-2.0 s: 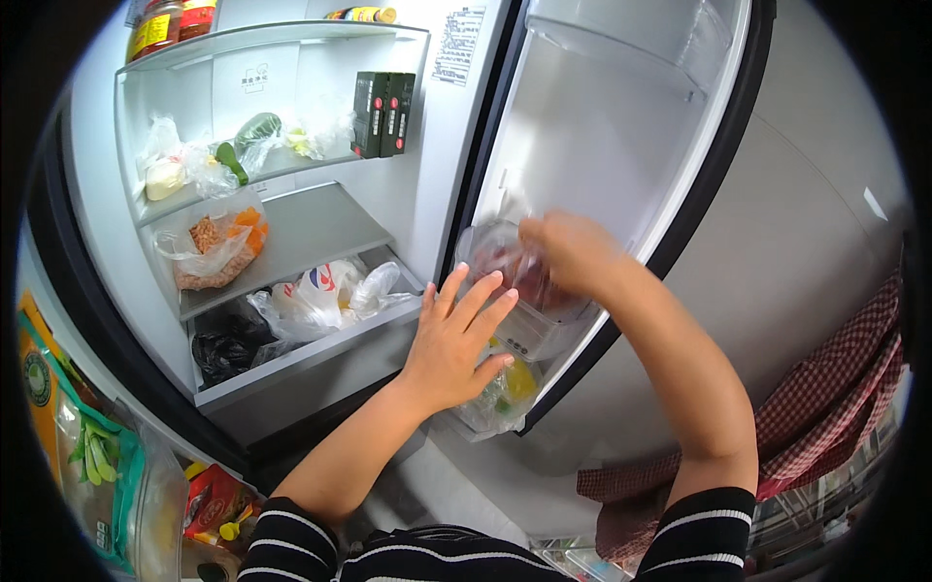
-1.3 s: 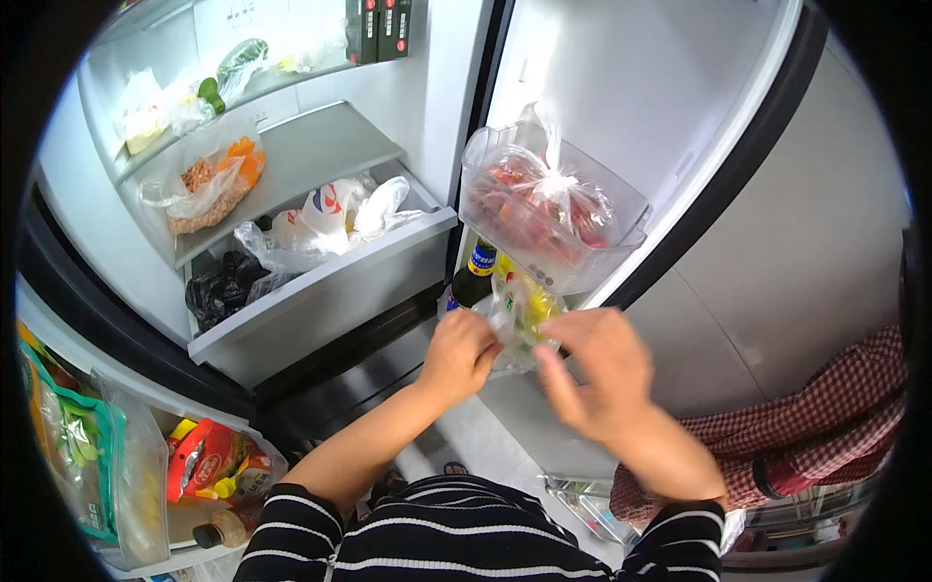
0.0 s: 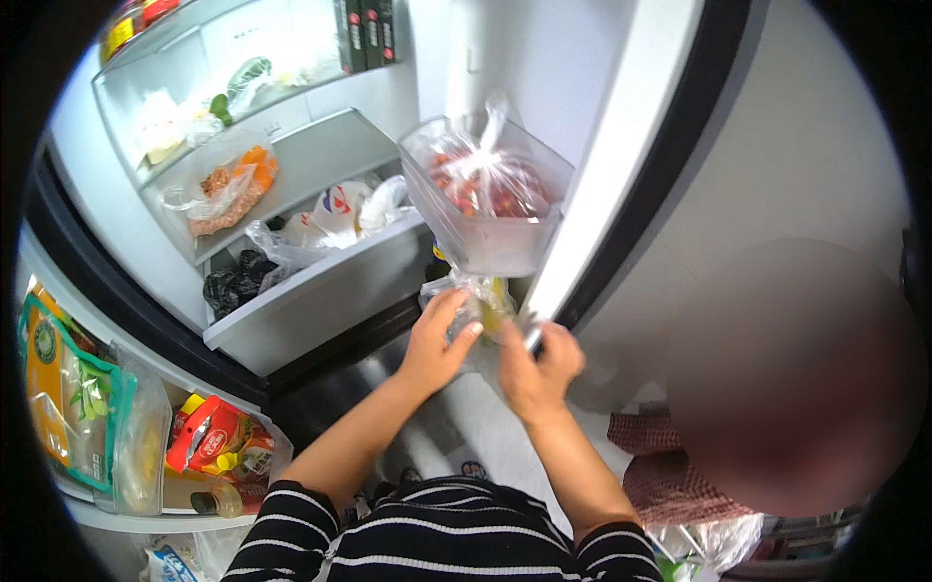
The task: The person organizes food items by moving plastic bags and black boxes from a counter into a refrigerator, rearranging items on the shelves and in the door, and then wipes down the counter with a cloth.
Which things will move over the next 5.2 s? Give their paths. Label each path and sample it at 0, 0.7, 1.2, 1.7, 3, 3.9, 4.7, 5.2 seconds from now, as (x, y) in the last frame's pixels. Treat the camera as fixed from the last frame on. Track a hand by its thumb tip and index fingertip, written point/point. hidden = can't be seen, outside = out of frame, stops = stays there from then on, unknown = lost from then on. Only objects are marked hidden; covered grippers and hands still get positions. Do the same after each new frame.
fridge door with clear bins and a blue sticker: (582, 145) (588, 67) (549, 14) stops
grey fridge drawer: (328, 298) (328, 298) hidden hidden (316, 301) (296, 234) (259, 238) (259, 238)
bunch of black food boxes: (366, 33) (366, 33) (366, 33) (366, 33) (366, 33) (366, 33) (368, 16) (342, 39)
clear bag of yellow and green produce: (481, 306) (485, 290) (463, 324) stops
crumpled pinkish-grey cloth: hidden (319, 580) (319, 580) outside outside hidden hidden hidden
left hand: (479, 330)/(465, 293) (516, 326)/(500, 281) (361, 475)/(338, 468) (312, 564)/(286, 565) (341, 488)/(278, 473) (286, 250)/(261, 248) (407, 40)/(337, 4) (351, 48)/(307, 29)
right hand: (511, 344)/(510, 326) (606, 295)/(625, 273) (393, 467)/(370, 455) (297, 536)/(275, 532) (321, 266)/(319, 266) (307, 236)/(330, 226) (331, 246)/(350, 214) (335, 290)/(346, 244)

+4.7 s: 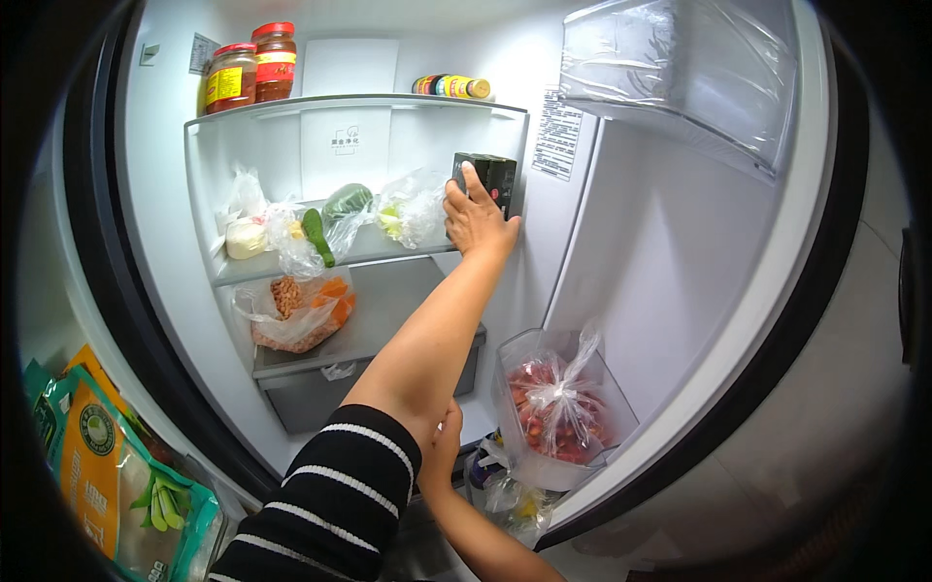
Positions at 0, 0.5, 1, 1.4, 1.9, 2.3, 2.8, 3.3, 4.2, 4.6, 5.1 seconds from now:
fridge door with clear bins and a blue sticker: (684, 269) (684, 269) (704, 308) (709, 297) (713, 278) (695, 254) (704, 268) (749, 296) stops
bunch of black food boxes: (485, 186) (470, 219) (589, 315) (592, 328) (614, 321) (602, 318) (595, 325) (592, 336) (661, 344) (608, 354) (625, 373)
left hand: (514, 221)/(460, 164) (481, 237)/(433, 189) (548, 335)/(587, 254) (566, 294)/(556, 251) (602, 382)/(580, 282) (599, 388)/(552, 280) (598, 357)/(542, 271) (590, 277)/(584, 290) (616, 436)/(585, 269) (581, 329)/(600, 288) (594, 317)/(629, 304)
right hand: (417, 418)/(439, 391) (421, 464)/(440, 426) (474, 533)/(502, 499) (550, 547)/(579, 531) (575, 531)/(606, 517) (669, 514)/(706, 505) (698, 455)/(743, 421) (579, 452)/(673, 383) (606, 426)/(730, 366) (577, 405)/(682, 341) (655, 368)/(655, 347)

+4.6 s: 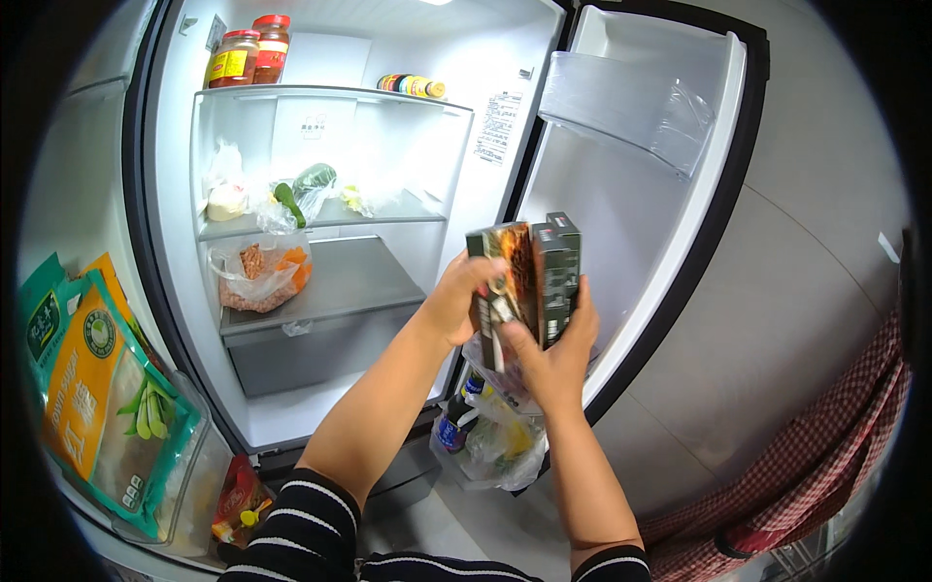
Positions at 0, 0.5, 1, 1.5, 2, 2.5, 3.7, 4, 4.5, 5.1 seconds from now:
fridge door with clear bins and a blue sticker: (626, 233) (626, 233) (626, 233) (626, 233) (626, 233) (626, 242) (626, 254) (613, 248) (537, 238) (519, 174)
fridge door with brown sugar packs and sauces: (80, 306) (80, 306) (80, 306) (80, 306) (80, 306) (80, 306) (80, 306) (80, 306) (80, 306) (73, 337)
bunch of black food boxes: (524, 287) (542, 310) (585, 296) (557, 279) (560, 328) (560, 333) (407, 301) stops
left hand: (500, 260)/(517, 239) (513, 262)/(543, 257) (607, 260)/(587, 202) (548, 296)/(576, 248) (537, 320)/(592, 273) (539, 357)/(594, 332) (518, 332)/(507, 289) (487, 307)/(466, 267) (280, 539)/(224, 531) unknown
right hand: (501, 327)/(587, 283) (566, 303)/(569, 294) (577, 298)/(597, 280) (618, 366)/(644, 329) (653, 376)/(684, 356) (626, 357)/(665, 338) (643, 363)/(663, 345) (611, 379)/(644, 353) (492, 398)/(553, 359) (480, 395)/(518, 355)

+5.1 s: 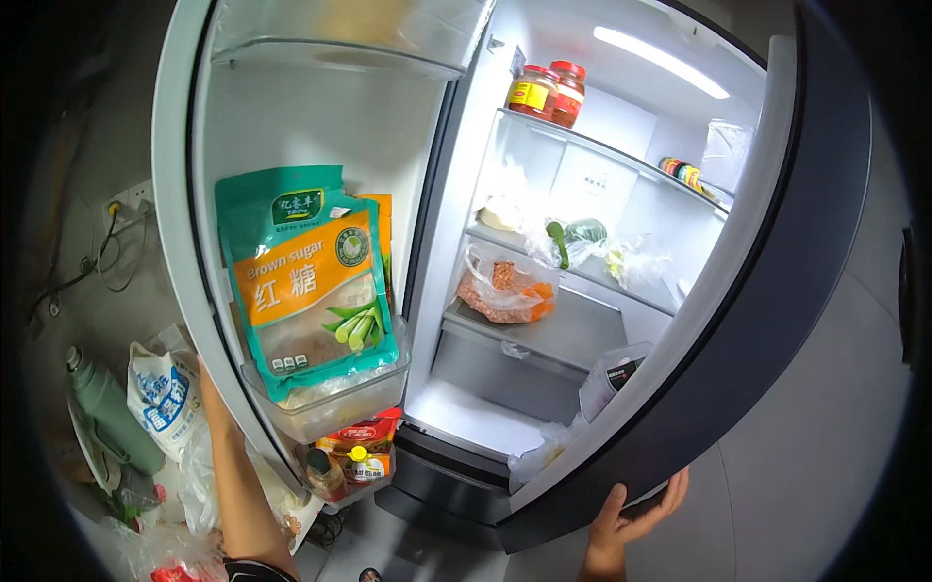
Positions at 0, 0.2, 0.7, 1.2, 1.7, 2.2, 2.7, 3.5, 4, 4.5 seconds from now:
fridge door with clear bins and a blue sticker: (757, 298) (754, 313) (727, 316) (714, 334) (694, 335) (605, 428) (605, 428) hidden hidden hidden
fridge door with brown sugar packs and sauces: (306, 233) (306, 245) (495, 271) (490, 268) (507, 296) (490, 349) stops
white plastic shopping bag: (204, 480) (204, 480) (204, 480) (204, 480) (204, 480) (204, 480) (189, 474) (241, 472) stops
crumpled pinkish-grey cloth: (242, 536) (242, 536) (242, 536) (242, 536) (242, 536) (242, 536) (242, 536) (238, 557) (236, 569) (239, 568)
small clear packet with red label: (268, 532) (268, 532) (268, 532) (268, 532) (268, 532) (268, 532) (268, 532) (284, 534) (267, 541) (278, 552)
left hand: (202, 352)/(222, 336) (213, 403)/(212, 372) (483, 461)/(457, 435) (528, 410)/(545, 374) (554, 418)/(559, 373) (330, 567)/(311, 540) (214, 529)/(200, 508) (255, 548)/(239, 521) (238, 580)/(233, 565) (240, 578)/(234, 562)
right hand: (626, 487)/(679, 470) (615, 491)/(672, 475) (588, 504)/(637, 487) (553, 441)/(582, 410) (557, 416)/(584, 388) (348, 561)/(342, 527) (235, 479)/(229, 473) (289, 543)/(292, 511) (264, 526)/(277, 523) (287, 543)/(286, 539)

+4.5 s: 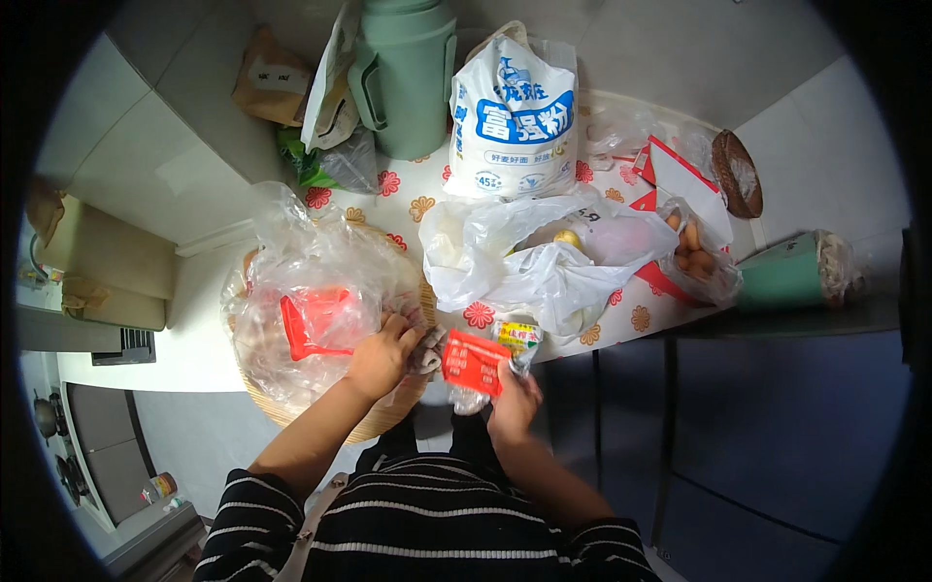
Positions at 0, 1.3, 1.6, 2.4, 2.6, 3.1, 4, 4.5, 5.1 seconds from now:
white plastic shopping bag: (536, 262) (531, 266) (510, 266) (510, 266) (518, 267) (534, 271) (521, 278) (522, 268) (511, 284)
small clear packet with red label: (484, 361) (540, 243) stops
large clear bag with red label: (323, 320) (323, 320) (323, 320) (337, 301) (472, 283) (516, 319) (475, 289) (451, 284) (439, 294)
metal spoon: hidden hidden hidden hidden hidden hidden hidden (545, 226) (428, 253)
left hand: (406, 350)/(421, 332) (470, 284)/(478, 225) (390, 353)/(377, 325) (349, 371)/(334, 351) (299, 298)/(288, 284) (461, 228)/(461, 220) (428, 231)/(437, 238) (552, 288)/(549, 268) (447, 276)/(448, 259)
right hand: (505, 363)/(507, 356) (569, 258)/(573, 257) (501, 336)/(510, 305) (356, 335)/(358, 322) (502, 282)/(523, 251) (527, 320)/(528, 309) (480, 320)/(480, 296) (486, 329)/(486, 290) (552, 326)/(556, 290)

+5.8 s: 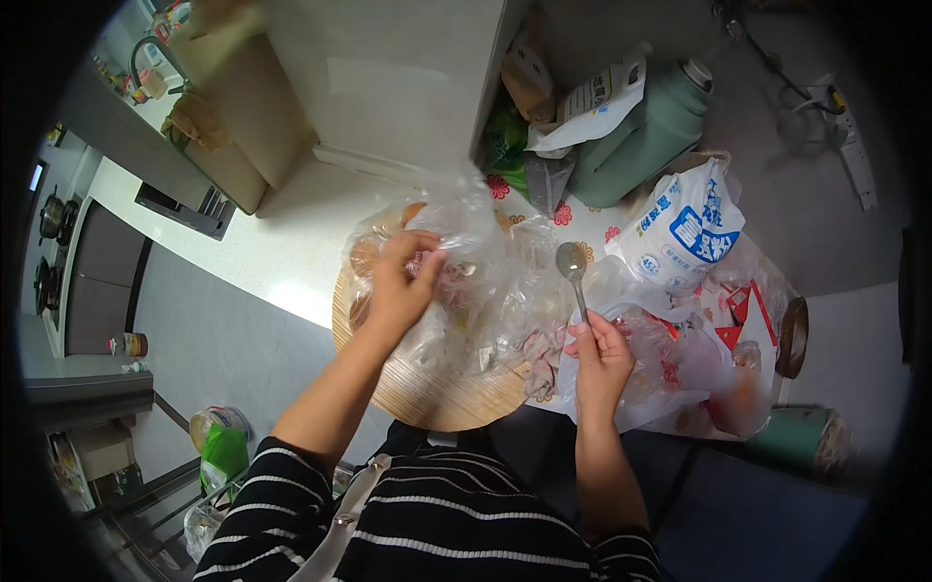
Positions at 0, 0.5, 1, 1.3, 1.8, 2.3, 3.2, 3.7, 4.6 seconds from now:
metal spoon: (578, 291) (543, 305) hidden hidden hidden hidden (546, 295) (546, 295) hidden
clear bag with red print and a small yellow item: (451, 255) (426, 249) (461, 246) (520, 266) (586, 204) (634, 271) (383, 311) (290, 213) (298, 214)
left hand: (439, 255)/(435, 249) (392, 274)/(391, 268) (440, 256)/(442, 246) (442, 342)/(428, 291) (499, 310)/(504, 269) (504, 319)/(544, 302) (395, 326)/(393, 294) (329, 240)/(292, 207) (479, 365)/(492, 355)
right hand: (582, 325)/(585, 309) (558, 321)/(559, 316) (513, 278)/(521, 238) (527, 308)/(525, 287) (617, 225)/(606, 194) (672, 257)/(661, 211) (398, 338)/(389, 281) (554, 322)/(565, 299) (587, 290)/(586, 291)

